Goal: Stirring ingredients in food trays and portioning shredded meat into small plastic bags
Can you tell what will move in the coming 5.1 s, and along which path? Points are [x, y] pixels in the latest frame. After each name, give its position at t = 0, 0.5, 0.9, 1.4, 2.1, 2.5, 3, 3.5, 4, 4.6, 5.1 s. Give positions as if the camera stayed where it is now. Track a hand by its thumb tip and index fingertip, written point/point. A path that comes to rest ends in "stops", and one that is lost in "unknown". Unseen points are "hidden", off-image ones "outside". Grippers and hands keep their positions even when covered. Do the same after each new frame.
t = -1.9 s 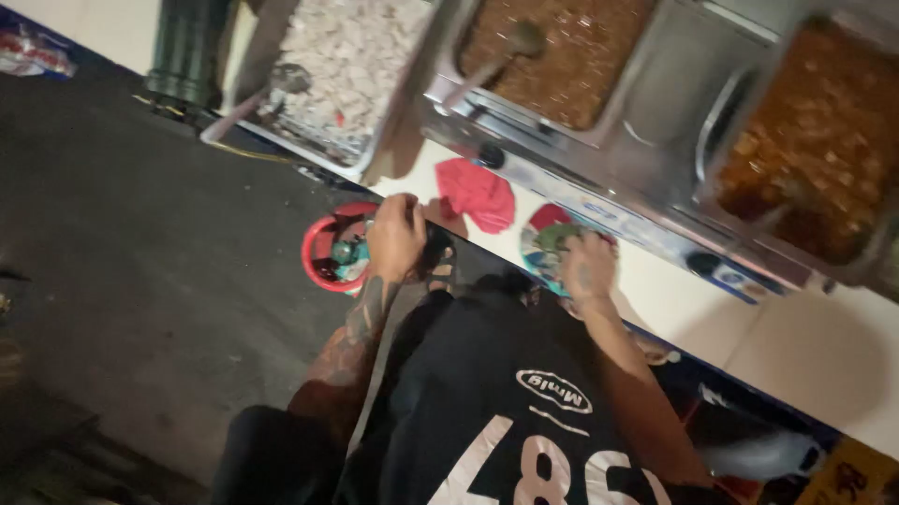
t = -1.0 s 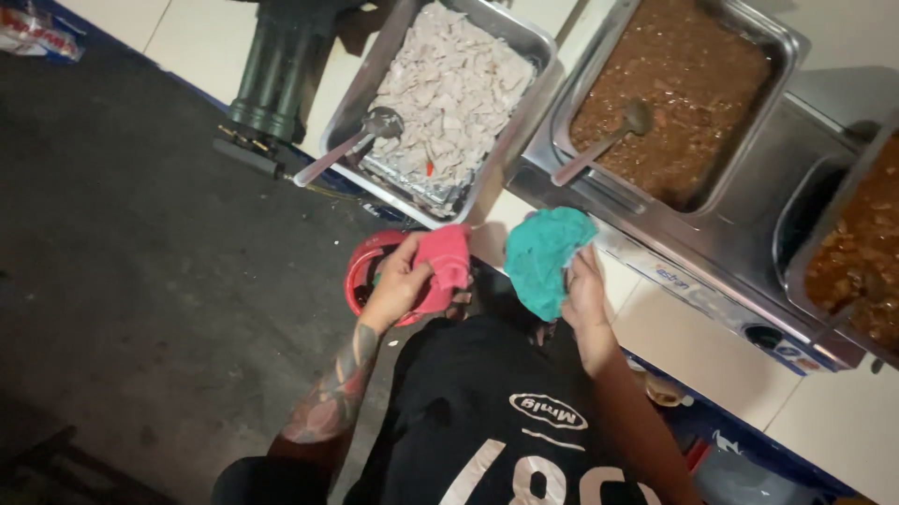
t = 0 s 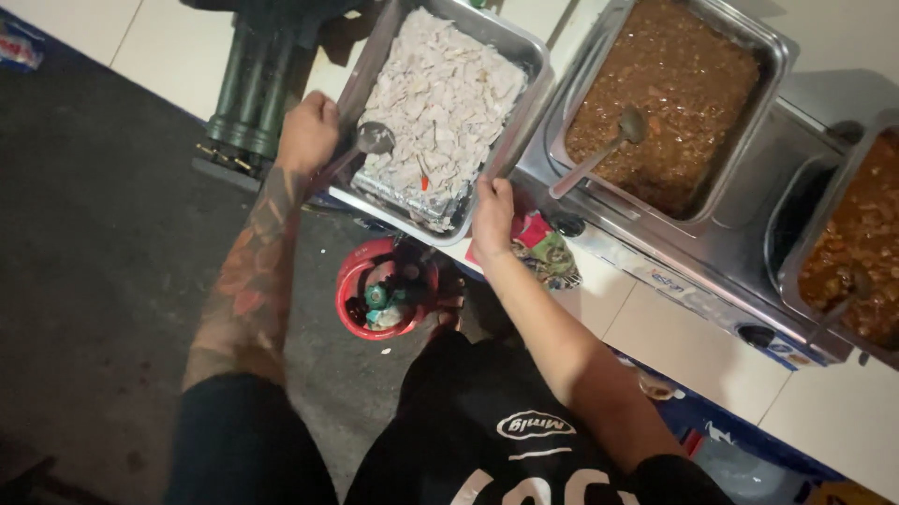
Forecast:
steel tray of shredded white meat: [433, 115] [423, 160] [441, 251] [674, 416] [875, 436] [888, 424] [841, 398] [855, 402] [857, 401] [894, 430] [880, 424]
small shiny metal ladle: [351, 151] [351, 151] [351, 151] [351, 151] [351, 151] [351, 151] [828, 350] [806, 417] [802, 417] [782, 427] [837, 454]
left hand: [330, 104]/[331, 114] [326, 192]/[334, 189] [347, 291]/[345, 286] [607, 405]/[595, 392] [874, 410]/[886, 394] [861, 398]/[881, 388] [856, 365]/[846, 356] [818, 451]/[813, 435] [805, 456]/[807, 440] [717, 434]/[705, 417] [586, 298]/[566, 290]
right hand: [486, 178]/[483, 187] [500, 210]/[496, 210] [534, 305]/[529, 300] [705, 493]/[705, 486] [802, 474]/[800, 475] [838, 482]/[837, 480] [898, 504]/outside [871, 489]/outside [872, 496]/outside outside [806, 472]/[806, 457]

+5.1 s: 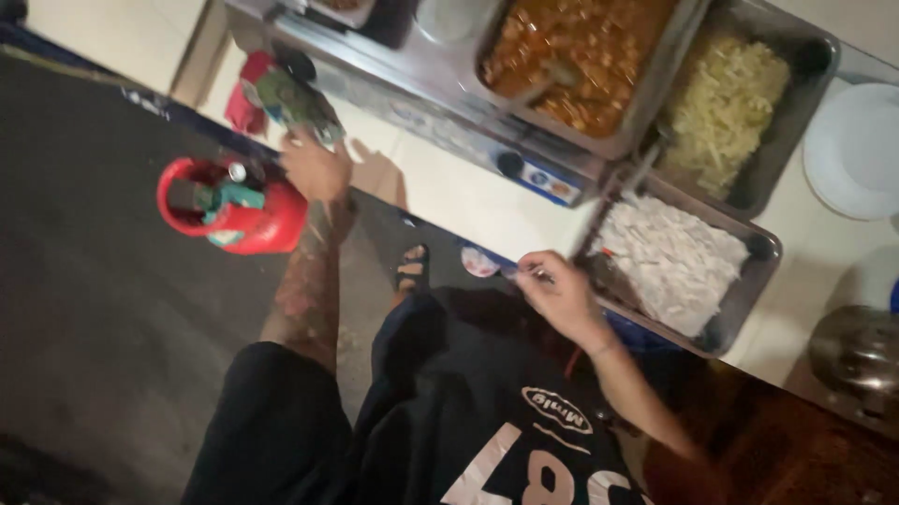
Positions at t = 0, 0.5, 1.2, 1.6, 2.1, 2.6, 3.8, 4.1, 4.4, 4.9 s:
pink cloth: [247, 98] [269, 103] stops
metal serving spoon with orange sauce: [537, 90] [537, 90] [537, 90] [537, 90] [533, 86] [509, 30] [520, 38] [541, 30] outside [615, 25]
left hand: [337, 145]/[300, 128] [327, 128]/[300, 100] [439, 144]/[441, 145] [460, 90]/[463, 100] [497, 128]/[506, 117] [471, 23]/[473, 23] [468, 46]/[477, 39] [480, 40]/[501, 32] [530, 4]/outside [572, 10]/[606, 11]
right hand: [517, 278]/[520, 263] [435, 229]/[440, 224] [568, 192]/[570, 195] [623, 158]/[623, 163] [477, 183]/[478, 186] [512, 173]/[514, 173] [525, 156]/[556, 132] [524, 155]/[555, 133] [525, 155]/[555, 133] [522, 164]/[558, 140]

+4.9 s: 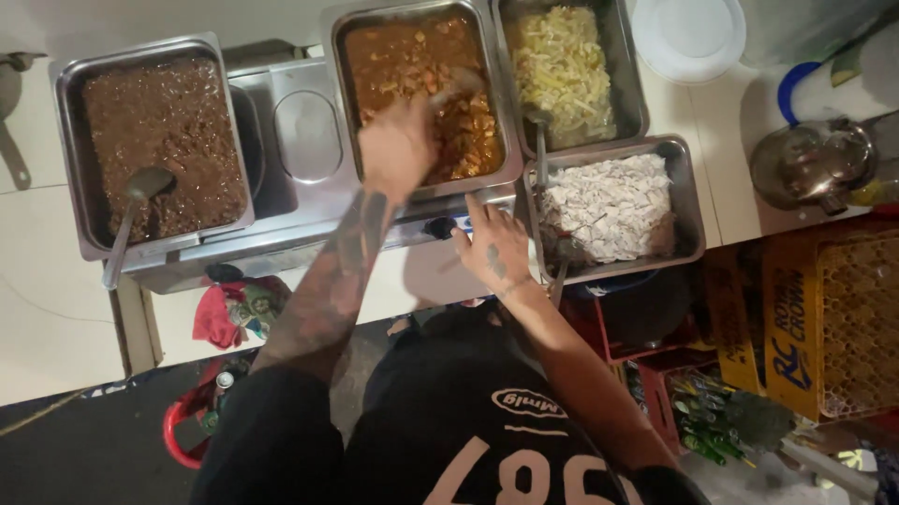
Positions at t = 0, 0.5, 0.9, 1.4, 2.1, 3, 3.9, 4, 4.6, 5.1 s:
metal serving spoon with orange sauce: [449, 93] [438, 144] [410, 95] [431, 80] [393, 122] [432, 119] [397, 94] [367, 78] [399, 102] [438, 93]
left hand: [412, 111]/[438, 94] [414, 172]/[421, 164] [389, 139]/[387, 125] [406, 110]/[415, 76] [379, 142]/[381, 118] [398, 146]/[409, 137] [364, 140]/[364, 110] [346, 112]/[345, 84] [366, 145]/[371, 123] [412, 130]/[438, 90]
right hand: [457, 232]/[470, 196] [466, 233]/[470, 231] [466, 246]/[465, 250] [458, 260]/[461, 261] [448, 286]/[451, 286] [474, 220]/[482, 200] [477, 228]/[494, 199] [478, 225]/[494, 198] [481, 223]/[496, 200] [486, 222]/[498, 204]

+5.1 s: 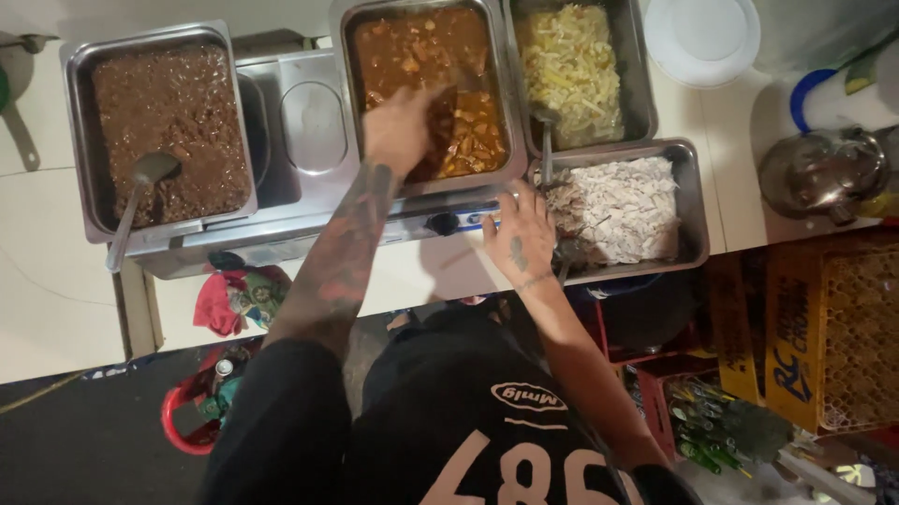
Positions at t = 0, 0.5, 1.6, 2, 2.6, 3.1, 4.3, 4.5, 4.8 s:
metal serving spoon with orange sauce: [444, 87] [411, 136] [382, 162] stops
metal serving spoon with brown sauce: [136, 203] [136, 203] [136, 203] [140, 203] [81, 113] [118, 70] [143, 135] [78, 109] [140, 103]
left hand: [416, 123]/[444, 84] [389, 166]/[396, 160] [280, 294]/[274, 289] [148, 245]/[109, 244] [75, 171]/[58, 146] [84, 112]/[85, 75] [72, 179]/[93, 160] [57, 138]/[45, 111] [108, 145]/[113, 130]
right hand: [487, 218]/[500, 200] [486, 220]/[502, 196] [443, 224]/[444, 221] [342, 264]/[339, 261] [272, 267]/[275, 255] [255, 242]/[263, 223] [248, 239]/[254, 218] [247, 242]/[255, 222] [255, 248]/[255, 224]

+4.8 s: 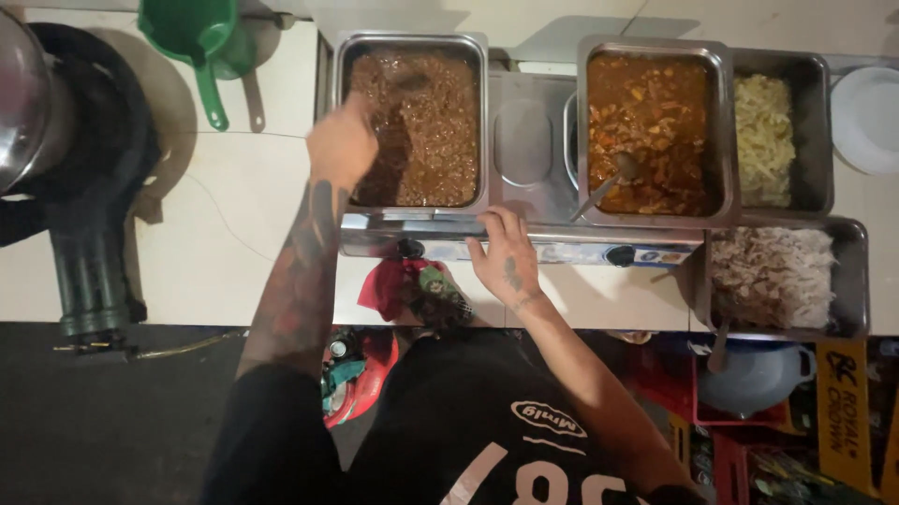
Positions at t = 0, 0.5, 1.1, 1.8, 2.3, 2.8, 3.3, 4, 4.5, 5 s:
metal serving spoon with brown sauce: [392, 93] [351, 106] [353, 155] [404, 175] [430, 200] [390, 207] [413, 146] [393, 128] [429, 144] [389, 139]
left hand: [364, 125]/[367, 112] [328, 113]/[330, 96] [339, 178]/[339, 169] [382, 228]/[382, 214] [400, 232]/[404, 215] [357, 234]/[355, 228] [394, 179]/[393, 166] [376, 149]/[383, 144] [401, 177]/[400, 174] [364, 180]/[365, 165]

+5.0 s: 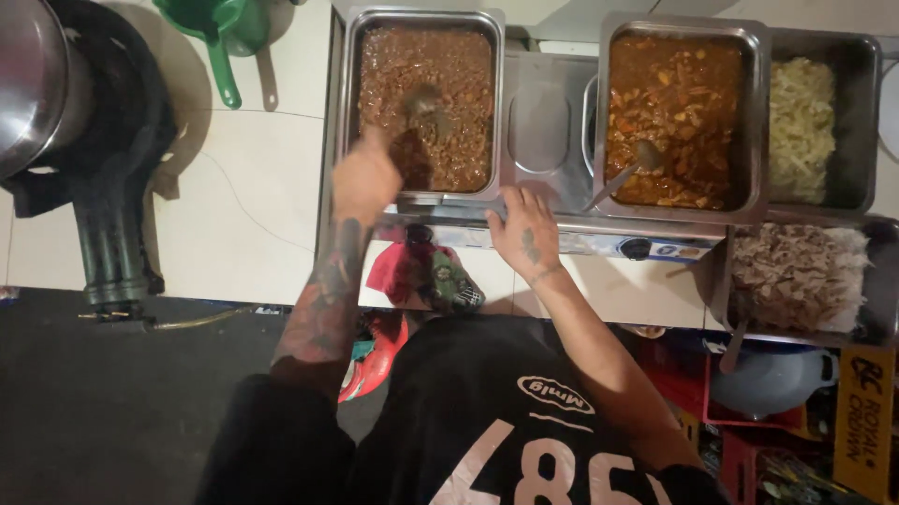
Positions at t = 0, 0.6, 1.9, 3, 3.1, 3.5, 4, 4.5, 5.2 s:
pink cloth: [398, 272] [398, 272] [406, 260] [473, 280] [473, 282] [448, 281] [546, 276] [576, 271] [586, 260]
patterned teal pot holder: [452, 282] [452, 282] [452, 282] [555, 271] [557, 259] [505, 278] [583, 282] [604, 278] [611, 277]
metal serving spoon with brown sauce: [405, 118] [377, 155] [377, 166] stops
left hand: [377, 160]/[379, 144] [364, 205]/[359, 185] [423, 281]/[396, 264] [468, 294]/[468, 273] [466, 294]/[467, 275] [472, 302]/[465, 280] [543, 300]/[547, 294] [567, 297]/[568, 279] [574, 285]/[578, 277]
right hand: [491, 217]/[500, 195] [490, 218]/[499, 193] [513, 273]/[511, 272] [572, 283]/[574, 262] [572, 285]/[583, 260] [497, 301]/[501, 274] [571, 292]/[572, 293] [588, 291]/[594, 284] [590, 289]/[600, 281]

